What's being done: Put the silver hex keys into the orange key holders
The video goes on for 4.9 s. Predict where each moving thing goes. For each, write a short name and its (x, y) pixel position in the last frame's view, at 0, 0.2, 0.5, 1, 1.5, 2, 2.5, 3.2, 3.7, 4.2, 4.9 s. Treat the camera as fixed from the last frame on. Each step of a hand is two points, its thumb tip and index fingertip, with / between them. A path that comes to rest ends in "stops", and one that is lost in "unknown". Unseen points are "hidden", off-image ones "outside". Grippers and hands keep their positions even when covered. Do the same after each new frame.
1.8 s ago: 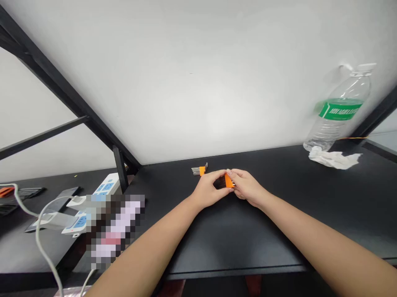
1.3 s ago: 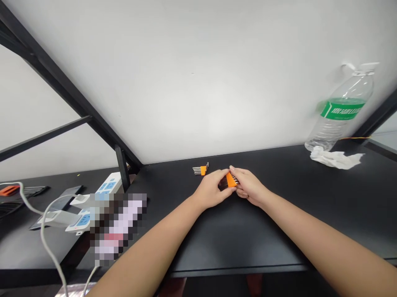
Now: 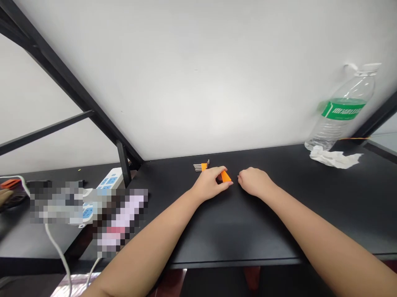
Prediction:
bunch of silver hex keys: hidden hidden (248, 181) (248, 180) (245, 178) (244, 182) (243, 182) (248, 188) (248, 188) (252, 189) (252, 189)
right hand: (240, 178)/(244, 184) (237, 178)/(243, 185) (247, 170)/(251, 180) (258, 183)/(255, 182) (248, 181)/(245, 181) (245, 185)/(244, 183) (251, 192)/(252, 194) (252, 184)/(248, 184) (253, 181)/(252, 185) (253, 180)/(253, 184) (252, 184)/(256, 190)

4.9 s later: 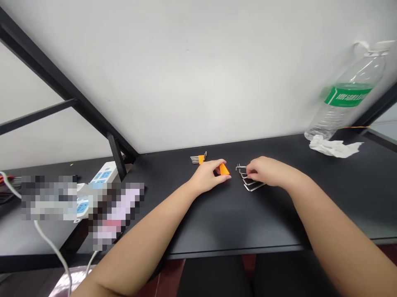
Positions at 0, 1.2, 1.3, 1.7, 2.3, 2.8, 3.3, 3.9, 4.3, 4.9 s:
bunch of silver hex keys: (249, 181) (251, 184) (249, 182) (243, 184) (247, 185) (247, 185) (247, 185) (247, 184) (243, 184) (240, 177)
right hand: (250, 176)/(254, 182) (254, 181)/(255, 183) (254, 187)/(253, 184) (248, 189)/(248, 188) (250, 170)/(250, 174) (253, 172)/(253, 174) (256, 177)/(255, 182) (252, 179)/(254, 184) (251, 186)/(253, 187) (246, 182)/(246, 185)

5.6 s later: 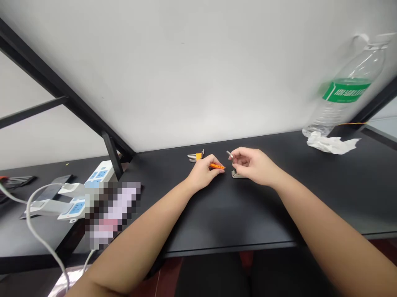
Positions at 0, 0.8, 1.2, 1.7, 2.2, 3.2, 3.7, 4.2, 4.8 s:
large silver hex key: (231, 156) (233, 157) (234, 156) (234, 156) (233, 154) (230, 162) (224, 163) stops
silver hex key: hidden hidden hidden hidden hidden hidden hidden (232, 176) (231, 159)
right hand: (236, 168)/(233, 164) (231, 162)/(232, 161) (231, 162)/(232, 161) (232, 161)/(235, 160) (232, 158)/(233, 159) (231, 158)/(235, 167) (233, 172)/(237, 177) (241, 179)/(240, 181) (233, 157)/(233, 151)

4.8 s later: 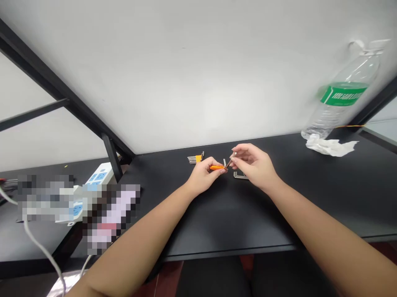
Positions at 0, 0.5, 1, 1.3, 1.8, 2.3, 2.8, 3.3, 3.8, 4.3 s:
silver hex key: (231, 160) (229, 161) (223, 164) (225, 163) (224, 160) (223, 162) (224, 162) hidden hidden hidden
silver hex key: hidden hidden hidden hidden (240, 176) (238, 173) (232, 160) (227, 164) (233, 154) (233, 161)
left hand: (226, 170)/(221, 169) (227, 171)/(222, 170) (227, 169)/(222, 169) (225, 167)/(221, 166) (224, 168)/(219, 165) (223, 168)/(219, 166) (224, 169)/(219, 168) (225, 170)/(219, 170) (227, 172)/(220, 172) (230, 178)/(221, 173)
right hand: (234, 158)/(233, 152) (232, 162)/(231, 156) (229, 167)/(220, 164) (233, 166)/(221, 160) (244, 179)/(242, 180) (248, 175)/(243, 177) (234, 162)/(236, 162) (229, 165)/(224, 153) (232, 157)/(230, 145) (229, 164)/(227, 164)

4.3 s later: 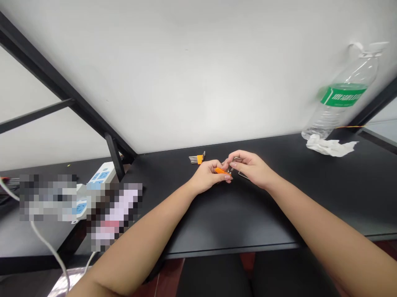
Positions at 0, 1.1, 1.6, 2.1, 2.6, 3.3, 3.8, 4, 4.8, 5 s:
orange hex key holder: (220, 171) (215, 165) (215, 166) (219, 170) (217, 168) (220, 167) (220, 166) (221, 168) (217, 162) (219, 167)
silver hex key: hidden (240, 173) (231, 161) (227, 162) hidden hidden hidden hidden hidden hidden
small silver hex key: hidden hidden hidden hidden hidden hidden hidden hidden (243, 170) (233, 160)
left hand: (231, 178)/(222, 174) (225, 170)/(218, 159) (223, 169)/(216, 160) (230, 175)/(219, 172) (226, 173)/(217, 171) (230, 173)/(225, 171) (229, 173)/(225, 173) (229, 173)/(224, 172) (224, 166)/(217, 164) (226, 170)/(218, 167)
right hand: (230, 164)/(228, 164) (244, 173)/(243, 174) (235, 169)/(228, 163) (229, 162)/(225, 157) (224, 172)/(213, 162) (231, 170)/(229, 171) (233, 170)/(227, 172) (231, 169)/(224, 172) (250, 177)/(250, 179) (235, 166)/(231, 157)

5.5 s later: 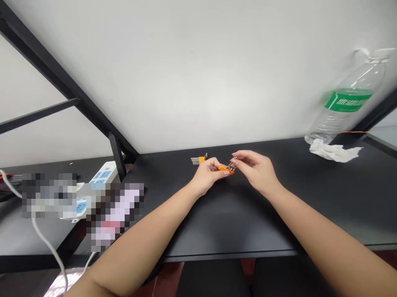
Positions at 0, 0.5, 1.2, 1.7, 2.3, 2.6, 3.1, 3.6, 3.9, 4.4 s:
small silver hex key: hidden hidden hidden hidden hidden hidden (250, 171) (242, 163) (233, 164) (232, 166)
left hand: (231, 173)/(219, 171) (232, 174)/(219, 171) (230, 170)/(221, 169) (229, 169)/(221, 168) (231, 173)/(225, 170) (231, 173)/(227, 167) (231, 171)/(229, 167) (232, 172)/(224, 168) stops
right hand: (234, 162)/(232, 157) (234, 163)/(230, 159) (231, 169)/(220, 156) (231, 170)/(221, 156) (235, 167)/(228, 168) (246, 162)/(239, 162) (260, 175)/(257, 177) (248, 171)/(241, 166) (235, 164)/(233, 161) (235, 163)/(229, 161)

